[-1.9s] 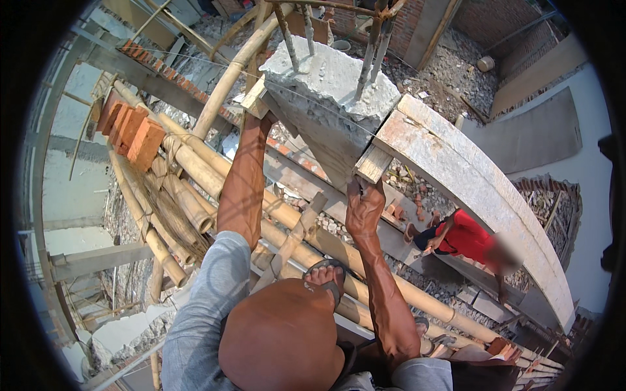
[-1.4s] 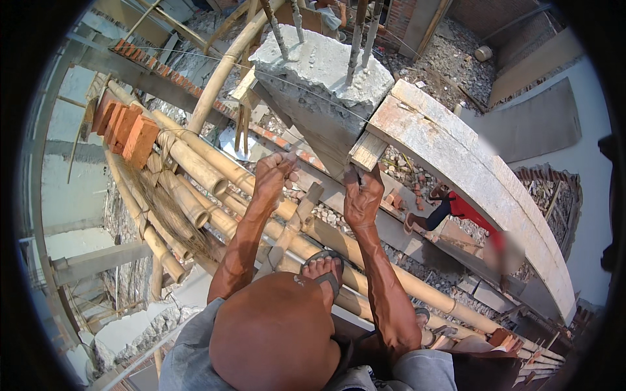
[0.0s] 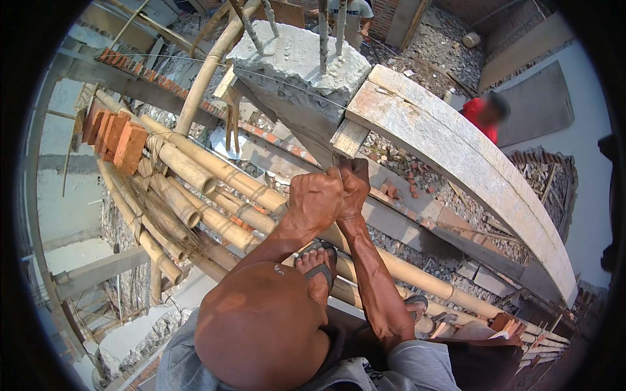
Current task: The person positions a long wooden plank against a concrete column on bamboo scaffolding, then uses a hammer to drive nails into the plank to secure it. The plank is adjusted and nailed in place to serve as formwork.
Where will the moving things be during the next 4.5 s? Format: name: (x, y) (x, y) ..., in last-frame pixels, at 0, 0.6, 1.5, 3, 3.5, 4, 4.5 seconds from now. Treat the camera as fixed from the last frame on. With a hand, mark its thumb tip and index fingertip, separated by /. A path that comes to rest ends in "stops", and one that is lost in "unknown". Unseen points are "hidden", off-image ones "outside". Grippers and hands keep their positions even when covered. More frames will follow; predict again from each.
pincers with green handles: hidden hidden (500, 345) (510, 368) (536, 365) (507, 300) (360, 208)
thin tie wire: (337, 166) (324, 170) (309, 153) (320, 158) (329, 162) (337, 163) (341, 177)
left hand: (335, 184)/(330, 183) (316, 162)/(309, 165) (303, 153)/(307, 149) (316, 154)/(319, 153) (330, 160)/(330, 162) (336, 162)/(335, 162) (328, 174)/(332, 166)
right hand: (326, 177)/(333, 172) (339, 163)/(334, 161) (329, 150)/(325, 153) (506, 380)/(511, 377) (543, 371)/(546, 358) (514, 313)/(506, 299) (371, 236)/(367, 221)

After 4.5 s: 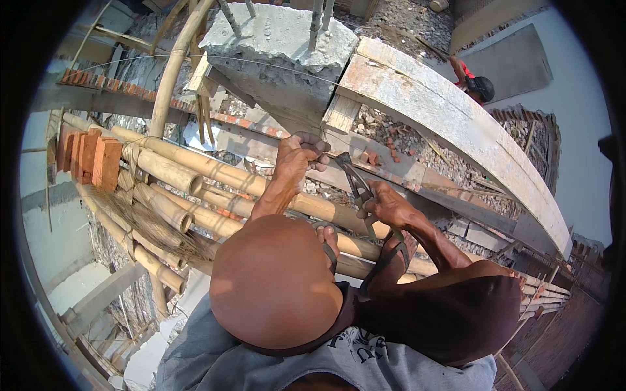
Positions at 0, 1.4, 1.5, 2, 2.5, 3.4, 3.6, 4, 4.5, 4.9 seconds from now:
pincers with green handles: (356, 183) (342, 161) (344, 164) (346, 167) (349, 170) (349, 162) (348, 157) (340, 149) (349, 162) (343, 147)
thin tie wire: (331, 153) (322, 138) (322, 134) stops
left hand: (318, 152)/(320, 144) (338, 161)/(335, 151) (341, 161)/(340, 153) (348, 147)/(349, 153) (350, 140)/(357, 150) (351, 136)/(355, 150) (357, 141)/(354, 147) (338, 147)/(326, 143) (351, 140)/(351, 146) (344, 146)/(337, 144)
right hand: (369, 208)/(362, 194) (342, 180)/(348, 174) (337, 181)/(346, 174) (350, 198)/(361, 172) (362, 201)/(362, 199) (359, 197)/(372, 178) (356, 178)/(362, 163) (337, 163)/(343, 164) (353, 193)/(360, 173) (341, 157)/(347, 154)

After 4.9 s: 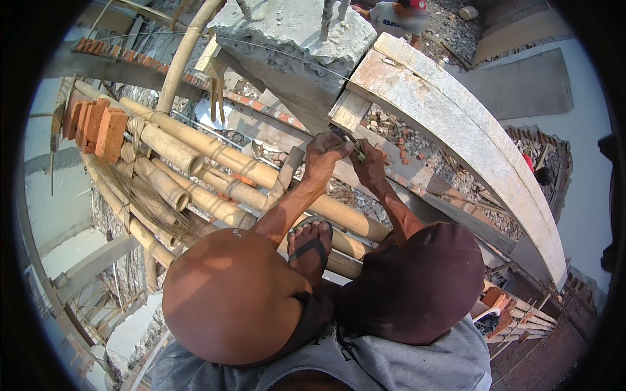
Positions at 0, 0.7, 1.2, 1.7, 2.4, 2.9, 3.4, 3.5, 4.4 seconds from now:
pincers with green handles: (350, 144) (354, 156) (345, 162) (358, 160) (358, 162) (346, 164) (358, 160) (358, 157) (349, 168)
left hand: (351, 143)/(344, 139) (360, 134)/(359, 140) (355, 146)/(359, 145) (359, 127)/(361, 144) (354, 125)/(357, 148) (351, 144)/(353, 155) (361, 135)/(363, 144) (362, 133)/(364, 146) (364, 157)/(355, 164)
right hand: (347, 153)/(354, 150) (357, 181)/(366, 165) (344, 196)/(345, 195) (361, 182)/(374, 174) (358, 191)/(373, 178) (347, 194)/(348, 203) (356, 191)/(369, 175) (359, 188)/(371, 172) (345, 204)/(346, 200)

